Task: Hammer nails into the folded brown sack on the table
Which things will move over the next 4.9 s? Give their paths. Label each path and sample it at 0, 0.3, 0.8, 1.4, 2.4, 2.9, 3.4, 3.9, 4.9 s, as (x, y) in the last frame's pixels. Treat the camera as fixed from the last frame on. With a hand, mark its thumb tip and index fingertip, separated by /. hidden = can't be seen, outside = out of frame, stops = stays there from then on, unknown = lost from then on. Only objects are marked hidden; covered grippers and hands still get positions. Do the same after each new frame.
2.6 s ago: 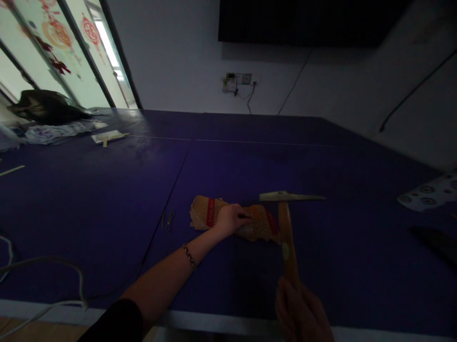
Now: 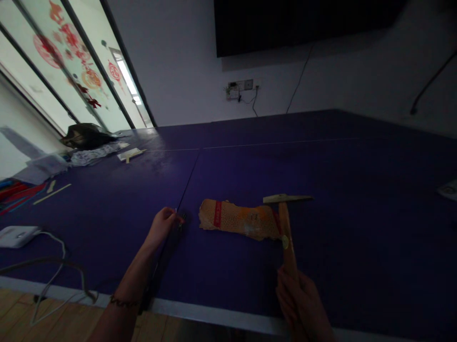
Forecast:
wooden-handled hammer: (287, 242) (285, 242) (287, 242) (287, 243) (286, 243) (285, 243) (277, 248) (266, 248) (266, 249)
small metal nail: (190, 214) (220, 206) (246, 214) (251, 216) stops
right hand: (278, 268)/(280, 281) (277, 268)/(278, 280) (277, 267)/(279, 281) (278, 269)/(279, 282) (277, 269)/(279, 283) (276, 270)/(279, 284) (272, 287)/(273, 299) (266, 286)/(264, 296) (264, 286)/(264, 291)

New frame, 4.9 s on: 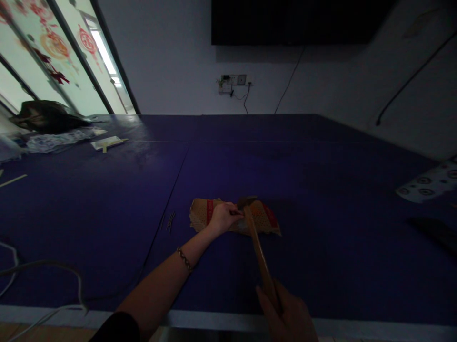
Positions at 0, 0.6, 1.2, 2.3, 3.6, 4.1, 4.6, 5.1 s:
wooden-handled hammer: (258, 247) (269, 244) (263, 246) (284, 244) (273, 248) (267, 247) (285, 245) (284, 244)
left hand: (243, 217)/(241, 219) (245, 215)/(244, 215) (245, 215)/(244, 217) (244, 220)/(247, 211) (250, 216)/(249, 217) (250, 217)/(248, 217) (248, 225)/(248, 209) (214, 210)/(216, 201)
right hand: (257, 285)/(255, 288) (266, 285)/(265, 300) (261, 280)/(260, 292) (275, 271)/(276, 285) (269, 287)/(268, 301) (263, 290)/(263, 299) (276, 272)/(278, 291) (276, 268)/(278, 286)

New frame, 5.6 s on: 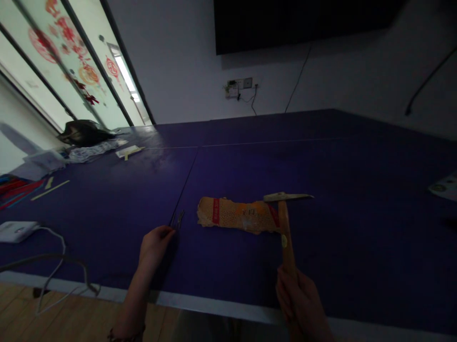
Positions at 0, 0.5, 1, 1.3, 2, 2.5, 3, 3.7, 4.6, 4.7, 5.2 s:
wooden-handled hammer: (286, 240) (283, 239) (280, 238) (278, 240) (273, 239) (271, 239) (272, 239) (278, 240) (260, 244) (262, 243) (268, 243)
small metal nail: hidden hidden (176, 219) (201, 202) (241, 212) (241, 212) (243, 213) (245, 214) (244, 215) (244, 215) (248, 212)
left hand: (174, 231)/(175, 233) (170, 220)/(170, 221) (172, 217)/(170, 219) (199, 199)/(199, 198) (240, 214)/(238, 214) (242, 213)/(242, 214) (242, 215)/(242, 214) (242, 216)/(244, 216) (242, 216)/(242, 214) (243, 217)/(243, 213) (247, 212)/(245, 214)
right hand: (277, 267)/(281, 286) (274, 267)/(279, 289) (272, 266)/(276, 285) (268, 264)/(274, 284) (265, 260)/(271, 277) (264, 264)/(270, 279) (265, 264)/(270, 280) (269, 275)/(272, 294) (259, 277)/(261, 291) (261, 277)/(261, 291) (266, 279)/(264, 290)

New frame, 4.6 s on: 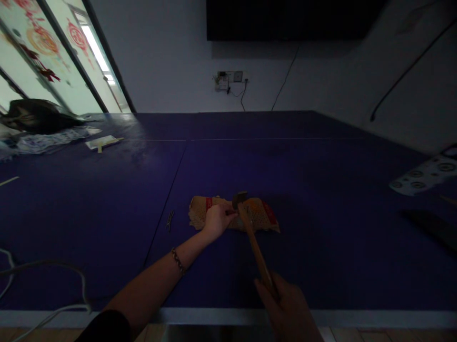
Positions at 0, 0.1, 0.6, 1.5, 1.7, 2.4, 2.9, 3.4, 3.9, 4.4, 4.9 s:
wooden-handled hammer: (255, 244) (258, 242) (264, 243) (257, 242) (255, 242) (251, 245) (258, 243) (279, 242) (271, 243) (270, 245) (267, 243)
left hand: (235, 215)/(235, 213) (236, 215)/(236, 211) (240, 210)/(237, 212) (240, 211)/(235, 215) (239, 212)/(235, 214) (237, 212)/(232, 213) (241, 214)/(235, 214) (249, 219)/(249, 207) (248, 213)/(250, 213) stops
right hand: (256, 278)/(257, 293) (259, 279)/(258, 293) (264, 281)/(261, 291) (257, 279)/(256, 285) (257, 277)/(256, 286) (253, 280)/(253, 294) (258, 281)/(258, 295) (276, 277)/(280, 299) (270, 278)/(272, 297) (268, 282)/(268, 299) (266, 281)/(265, 295)

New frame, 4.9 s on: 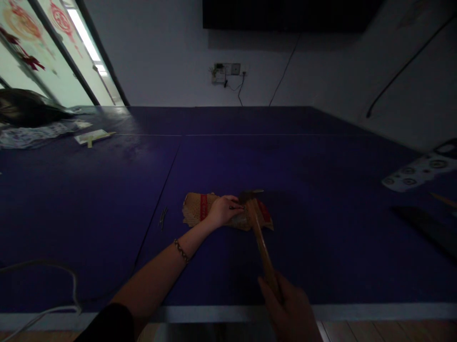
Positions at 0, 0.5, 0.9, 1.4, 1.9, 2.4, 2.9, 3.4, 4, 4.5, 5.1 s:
wooden-handled hammer: (261, 240) (257, 241) (280, 235) (278, 232) (281, 232) (280, 231) (279, 230) (279, 231) (269, 232) (273, 232) (273, 233)
small metal nail: hidden hidden hidden hidden hidden hidden (158, 217) (153, 211) (220, 198) (227, 209) (228, 209)
left hand: (242, 210)/(243, 212) (242, 211)/(241, 214) (241, 215)/(243, 202) (233, 205)/(235, 184) (158, 214)/(158, 216) (158, 218)/(158, 220) (156, 220)/(156, 225) (155, 211)/(155, 218) (221, 202)/(220, 203) (226, 210)/(225, 211) (227, 210)/(228, 209)
right hand: (259, 278)/(258, 291) (256, 277)/(258, 293) (270, 260)/(274, 276) (270, 257)/(273, 273) (272, 257)/(274, 278) (271, 255)/(274, 277) (271, 257)/(274, 276) (271, 256)/(274, 276) (262, 257)/(266, 272) (266, 257)/(269, 274) (266, 258)/(268, 273)

